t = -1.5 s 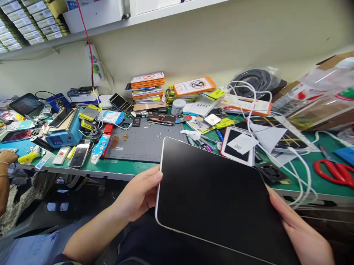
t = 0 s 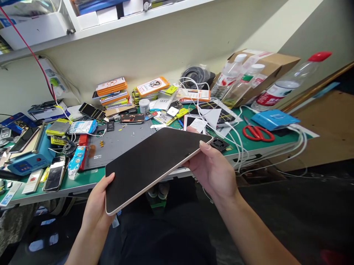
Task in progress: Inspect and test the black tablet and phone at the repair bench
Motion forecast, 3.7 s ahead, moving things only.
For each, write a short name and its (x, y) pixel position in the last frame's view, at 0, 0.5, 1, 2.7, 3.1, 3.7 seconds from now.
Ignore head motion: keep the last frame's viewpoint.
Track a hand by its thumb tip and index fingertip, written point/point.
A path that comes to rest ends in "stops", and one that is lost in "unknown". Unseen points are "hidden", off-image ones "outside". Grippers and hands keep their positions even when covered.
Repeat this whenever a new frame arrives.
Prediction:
black tablet: (155, 163) (131, 169) (188, 201) hidden (217, 212) (225, 204)
white charging cable: (288, 155) (288, 155) (288, 155) hidden (247, 167) (290, 162)
right hand: (199, 140)/(186, 127) (188, 163)/(182, 152) (240, 209)/(229, 201) unknown

